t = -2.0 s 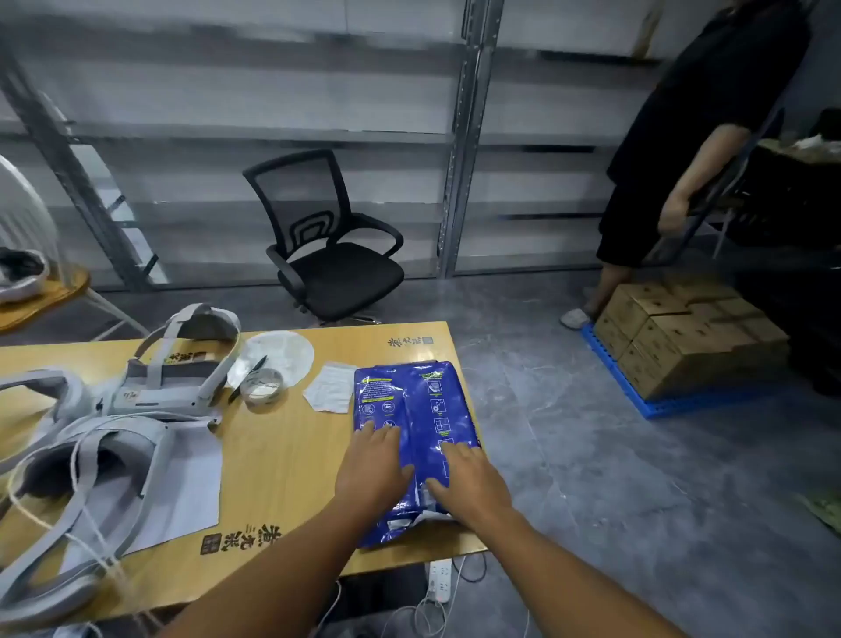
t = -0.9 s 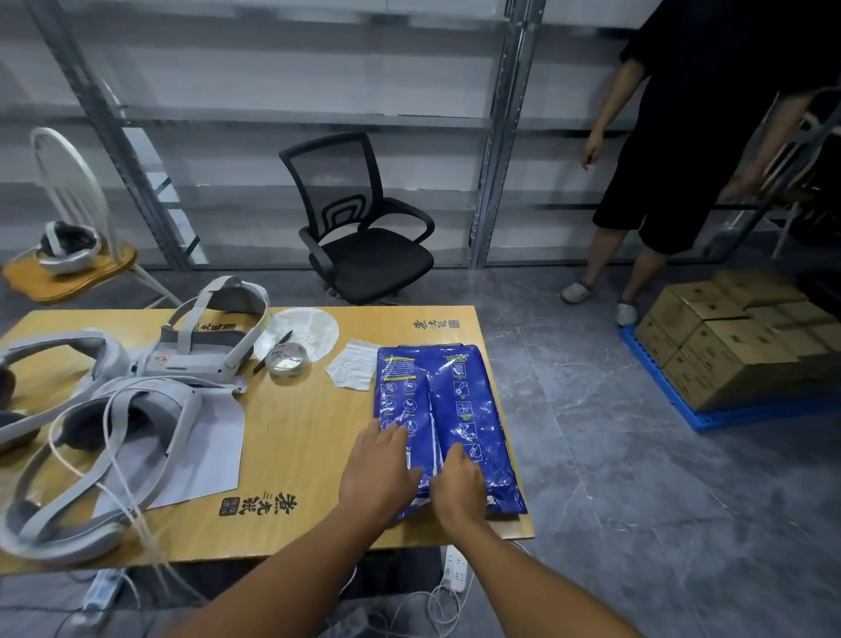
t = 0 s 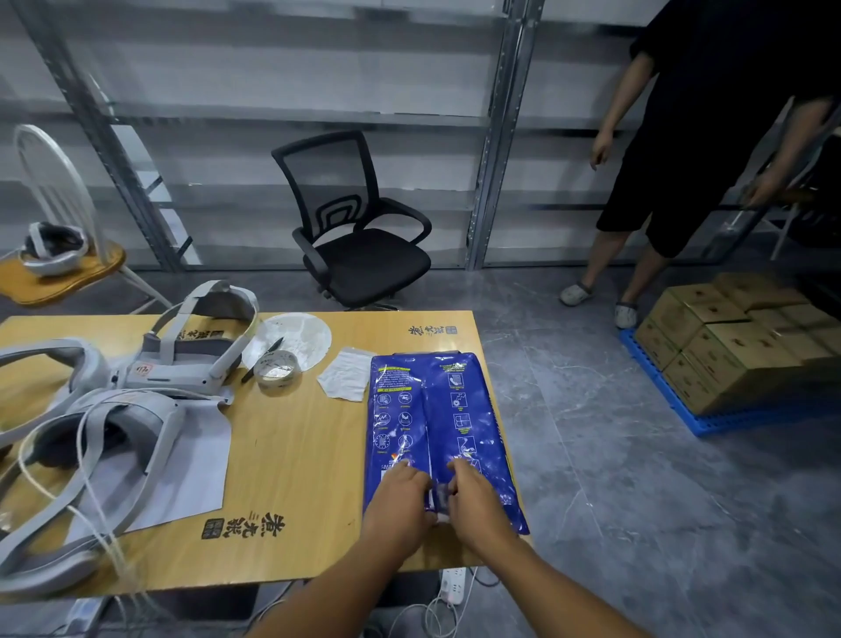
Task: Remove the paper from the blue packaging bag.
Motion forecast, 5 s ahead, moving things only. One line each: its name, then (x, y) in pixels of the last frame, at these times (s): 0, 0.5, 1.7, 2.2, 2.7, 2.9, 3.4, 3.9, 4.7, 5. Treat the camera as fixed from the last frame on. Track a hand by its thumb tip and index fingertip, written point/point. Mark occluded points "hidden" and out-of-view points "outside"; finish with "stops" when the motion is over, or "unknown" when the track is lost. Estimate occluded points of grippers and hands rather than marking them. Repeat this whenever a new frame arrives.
blue paper packaging bag: (438, 437) (436, 435) (438, 436) (437, 435) (441, 432) (441, 432) (435, 403) (435, 400) (428, 409) (428, 409)
stack of white paper: hidden hidden hidden (405, 471) (405, 471) (405, 471) (405, 471) (405, 471) (441, 431) (440, 428)
left hand: (444, 509)/(435, 484) (436, 507)/(429, 482) (419, 533)/(420, 513) (413, 489)/(411, 490) (374, 488)/(375, 449) (367, 525)/(381, 495) (376, 536)/(381, 514) (398, 513)/(393, 506) (398, 528)/(391, 514) (395, 499)/(398, 492)
right hand: (447, 491)/(448, 466) (437, 482)/(441, 461) (446, 515)/(448, 490) (449, 541)/(452, 517) (435, 536)/(441, 509) (443, 534)/(446, 511) (503, 449)/(512, 451) (505, 444)/(518, 440) (455, 520)/(458, 514) (452, 514)/(455, 510)

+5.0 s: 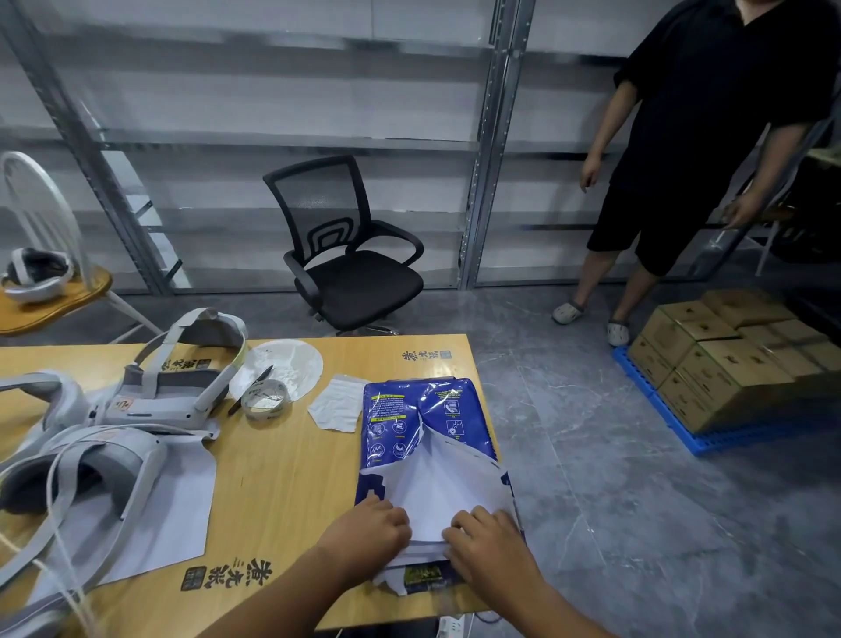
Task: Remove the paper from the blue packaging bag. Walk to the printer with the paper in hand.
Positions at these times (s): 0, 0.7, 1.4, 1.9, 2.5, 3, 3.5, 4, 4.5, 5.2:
stack of white paper: (439, 489) (467, 581) outside hidden hidden hidden hidden hidden hidden hidden
left hand: (391, 540)/(393, 532) (404, 614)/(392, 633) (379, 615)/(380, 624) (393, 634)/outside (368, 537)/(362, 533) outside unknown
right hand: (451, 556)/(454, 552) (498, 547)/(515, 548) (496, 562)/(495, 554) (505, 594)/(497, 560) (574, 467)/(560, 442) (163, 424)/(157, 394) unknown

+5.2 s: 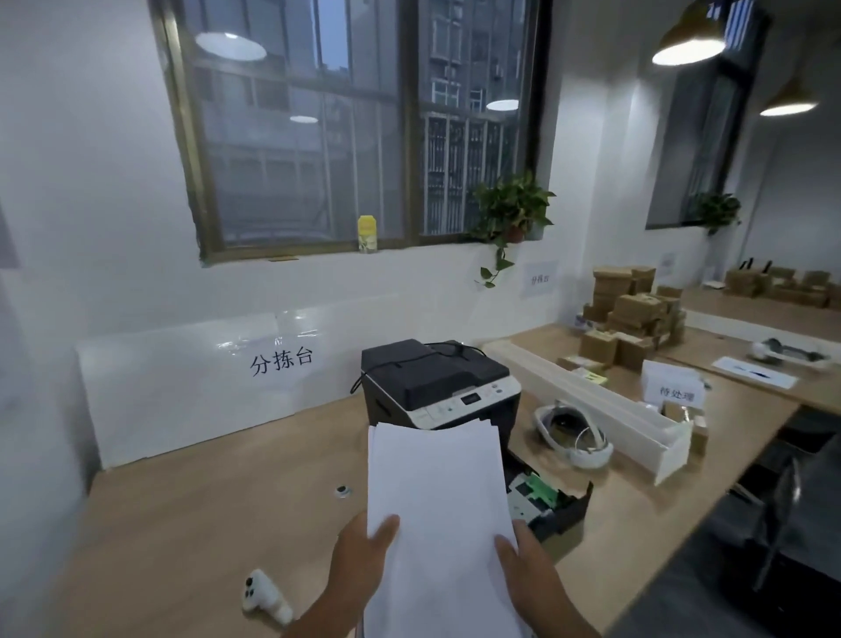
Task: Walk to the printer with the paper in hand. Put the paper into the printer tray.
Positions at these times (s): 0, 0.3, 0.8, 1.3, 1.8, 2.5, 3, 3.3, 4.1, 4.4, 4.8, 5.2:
stack of white paper: (440, 529) (437, 445) (428, 380) (413, 383) (397, 392) (386, 482) (390, 489) (386, 486) (457, 435) (496, 437) (516, 455) (523, 477)
left hand: (399, 513)/(395, 514) (401, 430)/(402, 430) (403, 369)/(399, 371) (395, 376)/(391, 378) (385, 408)/(378, 403) (372, 491)/(363, 492) (379, 503)/(370, 505) (368, 500)/(362, 497) (438, 428)/(430, 426) (483, 429)/(473, 429) (500, 448)/(491, 446) (503, 471)/(494, 479)
right hand: (498, 533)/(492, 525) (482, 439)/(477, 438) (471, 371)/(465, 373) (455, 371)/(451, 377) (439, 393)/(438, 390) (420, 479)/(416, 469) (421, 478)/(418, 476) (419, 476)/(417, 478) (485, 404)/(479, 407) (522, 413)/(519, 416) (540, 430)/(537, 430) (545, 449)/(541, 451)

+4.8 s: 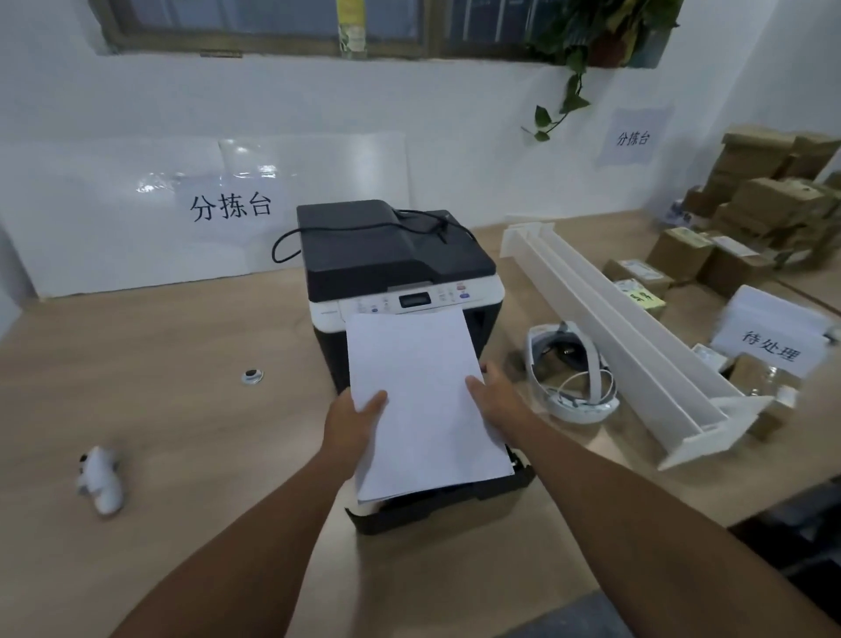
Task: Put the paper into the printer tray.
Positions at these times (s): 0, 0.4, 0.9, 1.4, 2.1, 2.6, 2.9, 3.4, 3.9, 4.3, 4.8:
stack of white paper: (423, 401) (438, 429) (448, 434) (443, 426) (441, 418) (437, 419) stops
left hand: (386, 392)/(382, 383) (406, 415)/(398, 419) (420, 421)/(414, 429) (417, 413)/(414, 422) (397, 440)/(401, 433) (389, 432)/(397, 432) (388, 436)/(385, 430) (400, 436)/(397, 436) (387, 461)/(393, 451) (399, 488)/(402, 465) (393, 444)/(376, 430)
right hand: (469, 376)/(467, 374) (480, 400)/(477, 400) (485, 401)/(483, 405) (481, 396)/(480, 402) (475, 388)/(471, 388) (491, 413)/(481, 417) (490, 421)/(479, 413) (495, 429)/(475, 407) (495, 453)/(492, 443) (493, 440)/(487, 434) (497, 429)/(487, 407)

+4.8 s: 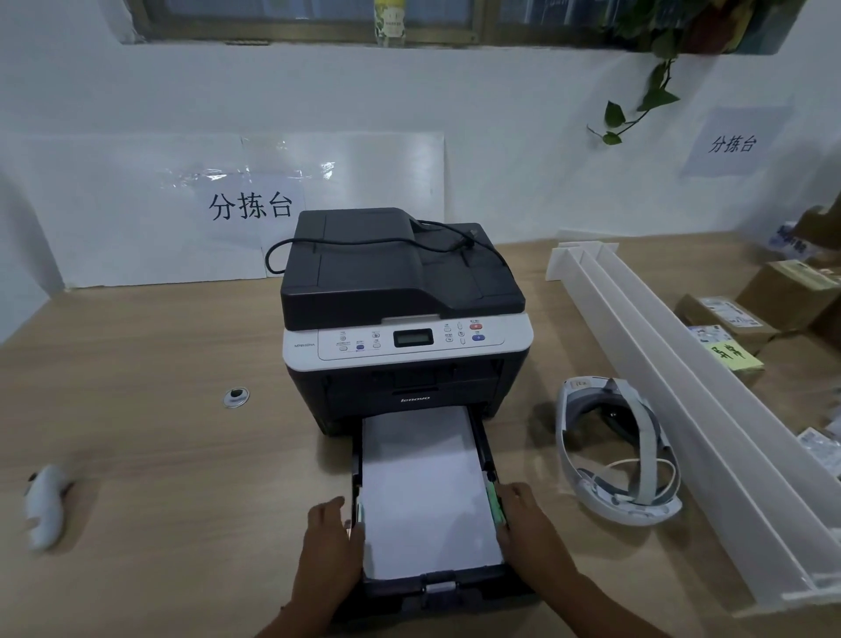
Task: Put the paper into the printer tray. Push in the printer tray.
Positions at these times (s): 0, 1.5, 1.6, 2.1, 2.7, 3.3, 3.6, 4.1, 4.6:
black printer paper tray: (428, 520) (428, 520) (428, 520) (428, 520) (428, 520) (428, 520) (428, 520) (433, 552) (431, 538)
left hand: (358, 524)/(344, 498) (351, 574)/(357, 554) (348, 576)/(364, 561) (354, 574)/(353, 518) (356, 563)/(354, 522) (358, 566)/(352, 526) (382, 559)/(359, 518) outside/(365, 548) (369, 624)/(359, 548)
right hand: (499, 523)/(491, 488) (502, 540)/(505, 509) (505, 548)/(507, 512) (504, 543)/(496, 496) (503, 538)/(499, 496) (504, 535)/(498, 498) (486, 543)/(498, 495) (491, 596)/(497, 516) (492, 607)/(504, 517)

